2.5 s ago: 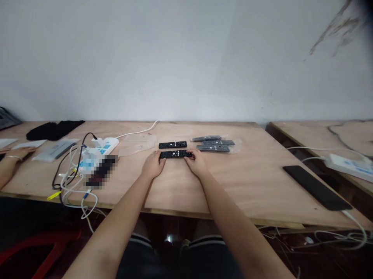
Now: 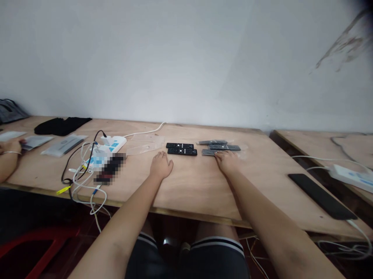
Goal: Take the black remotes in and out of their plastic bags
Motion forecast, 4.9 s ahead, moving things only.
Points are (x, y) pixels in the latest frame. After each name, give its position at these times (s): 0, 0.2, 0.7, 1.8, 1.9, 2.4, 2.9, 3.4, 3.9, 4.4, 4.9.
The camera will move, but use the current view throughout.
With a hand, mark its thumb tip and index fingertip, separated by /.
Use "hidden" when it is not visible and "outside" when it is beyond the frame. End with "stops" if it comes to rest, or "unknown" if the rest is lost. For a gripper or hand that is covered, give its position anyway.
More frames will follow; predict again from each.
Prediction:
black remote: (217, 153) (212, 153) (187, 160) (185, 162) (184, 162) (182, 159) stops
clear plastic bag: (218, 153) (213, 153) (188, 160) (186, 162) (186, 162) (185, 159) (183, 158) (183, 158) (183, 159) stops
left hand: (171, 160)/(166, 153) (171, 160)/(166, 153) (173, 162)/(167, 154) (170, 158)/(167, 164) (169, 159)/(167, 163) (169, 157)/(163, 161) (165, 157)/(164, 161) (171, 158)/(166, 162) (167, 158)/(166, 160) (165, 159)/(165, 158) (167, 158)/(166, 156)
right hand: (216, 155)/(213, 155) (212, 154)/(209, 152) (187, 163)/(183, 162) (194, 157)/(192, 157) (199, 156)/(198, 158) (202, 156)/(202, 160) (196, 159)/(197, 159) (196, 158)/(199, 156) (196, 159)/(196, 160) (194, 160)/(192, 156) (195, 160)/(192, 157)

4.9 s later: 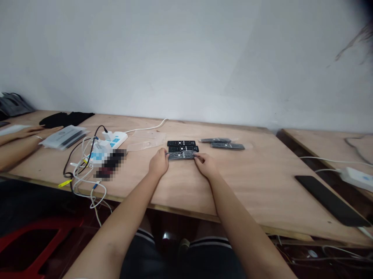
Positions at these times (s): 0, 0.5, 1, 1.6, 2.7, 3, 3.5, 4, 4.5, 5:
clear plastic bag: (181, 155) (179, 155) (180, 155) (176, 154) (166, 154) (151, 144) (150, 141) (146, 142) stops
left hand: (167, 154)/(167, 153) (163, 153)/(164, 152) (170, 155)/(166, 153) (158, 151)/(158, 150) (155, 154)/(156, 155) (137, 139)/(138, 138) (138, 146)/(136, 141) (169, 159)/(159, 146) (165, 156)/(161, 150) (166, 156)/(161, 151)
right hand: (196, 158)/(193, 154) (195, 158)/(192, 155) (196, 155)/(193, 154) (201, 151)/(200, 152) (196, 157)/(195, 153) stops

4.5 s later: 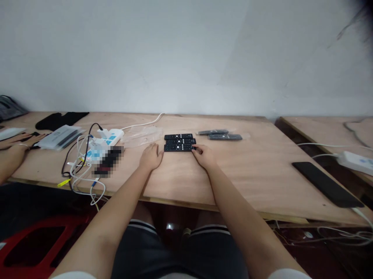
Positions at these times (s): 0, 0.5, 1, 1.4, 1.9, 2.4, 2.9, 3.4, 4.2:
black remote: (225, 136) (225, 136) (225, 136) (225, 137) (223, 137) (214, 140) (198, 142) (181, 146) (169, 144)
clear plastic bag: (227, 136) (227, 136) (227, 136) (227, 136) (224, 137) (215, 140) (199, 142) (181, 146) (170, 144)
left hand: (162, 150)/(158, 145) (163, 151)/(158, 146) (163, 151)/(158, 146) (163, 151)/(158, 146) (163, 151)/(159, 146) (163, 151)/(159, 146) (163, 151)/(158, 146) (158, 143)/(165, 147) (149, 143)/(154, 144)
right hand: (193, 150)/(191, 146) (194, 148)/(195, 145) (212, 143)/(212, 136) (219, 144)/(221, 137) (222, 139)/(222, 135) (214, 142)/(213, 139) (198, 145)/(196, 139) (186, 150)/(182, 146) (190, 145)/(192, 140)

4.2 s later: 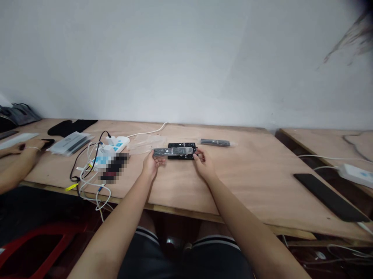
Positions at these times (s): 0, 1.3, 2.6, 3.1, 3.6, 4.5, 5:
black remote: (173, 152) (177, 157) (183, 155) (183, 155) (187, 153) stops
clear plastic bag: (175, 152) (177, 157) (167, 155) (164, 154) (149, 146) (147, 144) (146, 144)
left hand: (154, 150)/(159, 152) (160, 151)/(164, 157) (156, 152)/(156, 153) (164, 154)/(164, 158) (146, 143)/(145, 145) (155, 146)/(157, 153) (164, 153)/(160, 162)
right hand: (193, 154)/(195, 149) (195, 158)/(191, 159) (200, 157)/(202, 156) (201, 156)/(202, 156) (204, 154)/(206, 155) (203, 154)/(204, 154) (202, 151)/(205, 151)

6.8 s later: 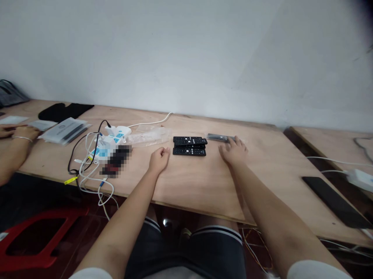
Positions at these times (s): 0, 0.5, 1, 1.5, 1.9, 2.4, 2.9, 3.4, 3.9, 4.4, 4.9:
black remote: (223, 138) (223, 139) (223, 139) (225, 142) (227, 153) (224, 161) (223, 160) (193, 160) (185, 159) (185, 159) (178, 153)
clear plastic bag: (224, 138) (224, 139) (224, 139) (227, 142) (229, 153) (224, 161) (223, 160) (193, 160) (185, 159) (185, 159) (182, 155)
left hand: (169, 148)/(164, 157) (168, 148)/(164, 157) (168, 148)/(164, 157) (168, 148)/(164, 157) (168, 148)/(164, 157) (169, 148)/(164, 157) (169, 148)/(164, 157) (165, 146)/(167, 157) (171, 150)/(167, 160) (171, 149)/(167, 157) (162, 144)/(161, 151)
right hand: (222, 145)/(228, 138) (222, 147)/(225, 143) (220, 146)/(220, 142) (221, 149)/(223, 144) (226, 161)/(226, 156) (229, 166)/(235, 155) (228, 167)/(230, 158) (200, 166)/(199, 156) (191, 165)/(189, 155) (188, 165)/(191, 156) (205, 154)/(203, 160)

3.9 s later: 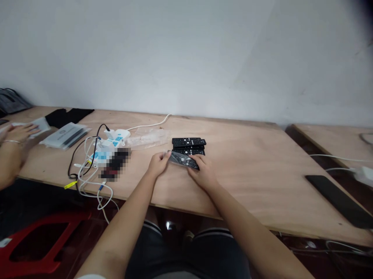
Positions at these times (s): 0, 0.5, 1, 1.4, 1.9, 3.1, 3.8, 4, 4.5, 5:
black remote: (184, 160) (184, 160) (176, 155) (176, 155) (177, 155) (184, 153) (188, 154) stops
clear plastic bag: (184, 160) (184, 160) (180, 157) (179, 156) (177, 156) (177, 153) (167, 151) (157, 148) (151, 137) (151, 137)
left hand: (170, 152)/(166, 162) (169, 151)/(166, 159) (161, 146)/(160, 153) (160, 146)/(160, 153) (161, 146)/(161, 154) (165, 149)/(167, 157) (162, 146)/(162, 152) (151, 140)/(152, 146) (137, 132)/(144, 139) (167, 149)/(166, 156)
right hand: (190, 166)/(188, 156) (188, 167)/(190, 157) (204, 155)/(202, 161) (201, 157)/(196, 159) (196, 162)/(190, 159) (202, 156)/(201, 157) (204, 155)/(205, 154) (204, 154)/(206, 154) stops

